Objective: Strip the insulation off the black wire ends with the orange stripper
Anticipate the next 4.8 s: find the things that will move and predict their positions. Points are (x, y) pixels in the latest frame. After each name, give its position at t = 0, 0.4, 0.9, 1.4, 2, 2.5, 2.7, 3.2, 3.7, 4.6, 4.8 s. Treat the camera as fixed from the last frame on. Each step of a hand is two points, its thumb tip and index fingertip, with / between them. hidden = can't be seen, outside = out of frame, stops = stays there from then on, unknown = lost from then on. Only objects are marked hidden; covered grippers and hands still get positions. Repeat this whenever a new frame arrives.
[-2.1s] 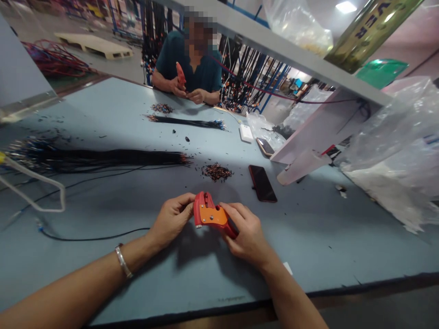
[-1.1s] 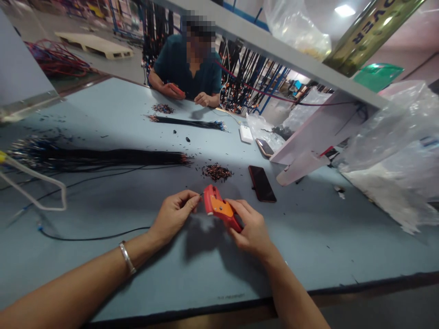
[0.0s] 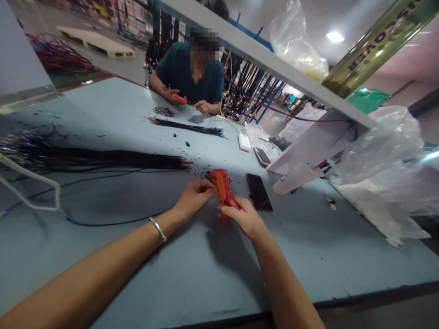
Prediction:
orange and red wire stripper: (224, 194) (217, 193) (219, 192) (217, 189) (216, 188) (217, 188) (229, 184) (232, 194) (230, 198) (224, 206) (223, 205)
black wire with blue tip: (143, 219) (139, 219) (140, 218) (141, 216) (143, 215) (142, 216) (144, 216) (143, 218) (142, 216) (129, 219) (128, 219)
left hand: (218, 188)/(217, 192) (216, 193)/(211, 194) (217, 188)/(214, 191) (215, 186)/(209, 193) (217, 186)/(218, 185) (216, 186)/(218, 187) (215, 186)/(214, 190) (211, 186)/(209, 188) (206, 183)/(205, 186) (197, 193)/(199, 195) (197, 193)/(199, 195)
right hand: (221, 207)/(219, 205) (224, 210)/(222, 188) (224, 207)/(220, 192) (223, 203)/(221, 195) (222, 202)/(222, 196) (223, 200)/(223, 196) (228, 196)/(227, 194) (230, 206)/(224, 202) (231, 207)/(220, 204) (228, 220)/(215, 215) (228, 221)/(214, 216)

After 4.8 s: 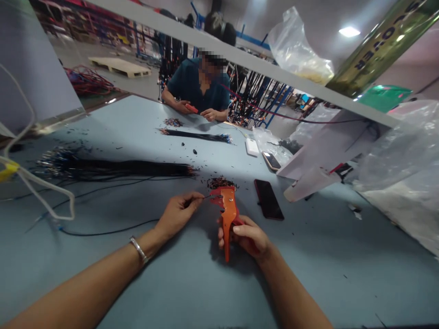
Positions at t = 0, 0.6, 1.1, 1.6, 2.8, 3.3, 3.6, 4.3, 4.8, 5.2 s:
orange and red wire stripper: (229, 213) (231, 216) (231, 217) (230, 217) (228, 217) (228, 215) (227, 215) (239, 207) (234, 206) (235, 209)
right hand: (234, 229)/(221, 224) (237, 238)/(221, 228) (236, 239)/(222, 233) (234, 239)/(222, 234) (227, 236)/(224, 236) (225, 233)/(224, 235) (224, 232)/(226, 238) (237, 219)/(230, 218) (237, 223)/(226, 214) (228, 230)/(224, 220)

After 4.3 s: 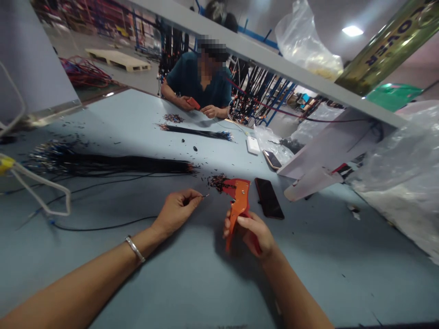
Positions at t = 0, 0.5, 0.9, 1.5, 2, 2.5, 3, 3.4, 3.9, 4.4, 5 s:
orange and red wire stripper: (239, 206) (235, 204) (235, 207) (214, 219) (215, 218) (215, 212) (213, 212) (213, 210) (213, 209) (214, 208) (239, 203)
black wire with blue tip: (135, 220) (135, 221) (140, 223) (145, 228) stops
left hand: (202, 198)/(203, 202) (200, 197)/(201, 201) (204, 201)/(203, 205) (214, 212)/(210, 214) (217, 218)/(216, 219) (217, 216)/(218, 215) (217, 213)/(217, 214) (218, 210)/(216, 214) (218, 209)/(215, 214) (220, 207)/(217, 212) (214, 207)/(214, 212)
right hand: (237, 218)/(230, 216) (237, 222)/(226, 212) (228, 229)/(225, 218) (222, 231)/(219, 210) (224, 230)/(220, 211) (225, 227)/(221, 213) (225, 227)/(220, 211) (225, 223)/(219, 211) (224, 223)/(220, 216) (224, 222)/(221, 217) (241, 220)/(228, 211)

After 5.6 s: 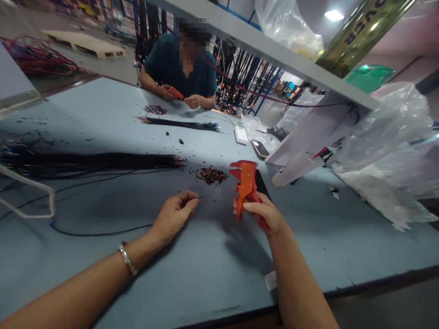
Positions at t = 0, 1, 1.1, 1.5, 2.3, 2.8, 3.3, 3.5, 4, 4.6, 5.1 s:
orange and red wire stripper: (247, 185) (227, 209) (226, 205) (221, 206) (240, 185) (232, 189) (225, 194) (226, 194) (226, 194) (224, 197) (223, 198)
black wire with blue tip: (131, 229) (128, 232) (129, 231) (128, 231) (126, 203) (140, 198) (139, 197) (144, 196) stops
left hand: (200, 200)/(199, 206) (197, 199)/(197, 204) (197, 199)/(197, 204) (197, 199)/(198, 205) (196, 171)/(197, 172) (200, 176)/(201, 178) (202, 177)/(203, 179) (202, 177)/(204, 180) (203, 177)/(205, 181) (205, 179)/(206, 183) (205, 180)/(205, 185)
right hand: (244, 204)/(233, 193) (235, 222)/(228, 200) (234, 218)/(230, 197) (230, 217)/(226, 197) (236, 195)/(233, 193) (229, 200)/(225, 197) (229, 204)/(215, 199) (230, 205)/(216, 199) (230, 205)/(216, 199) (226, 207)/(215, 202) (222, 209)/(215, 206)

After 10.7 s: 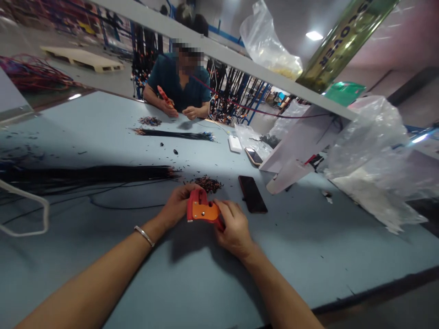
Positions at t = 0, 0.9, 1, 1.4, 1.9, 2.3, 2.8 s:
orange and red wire stripper: (205, 212) (208, 205) (208, 205) (208, 203) (209, 199) stops
left hand: (206, 199)/(204, 197) (211, 205)/(213, 202) (211, 204)/(213, 202) (212, 205)/(212, 204) (210, 203)/(211, 201) stops
right hand: (218, 221)/(213, 200) (219, 217)/(215, 197) (218, 217)/(215, 197) (219, 217)/(215, 197) (218, 216)/(214, 196) (218, 212)/(213, 197) (218, 209)/(214, 200)

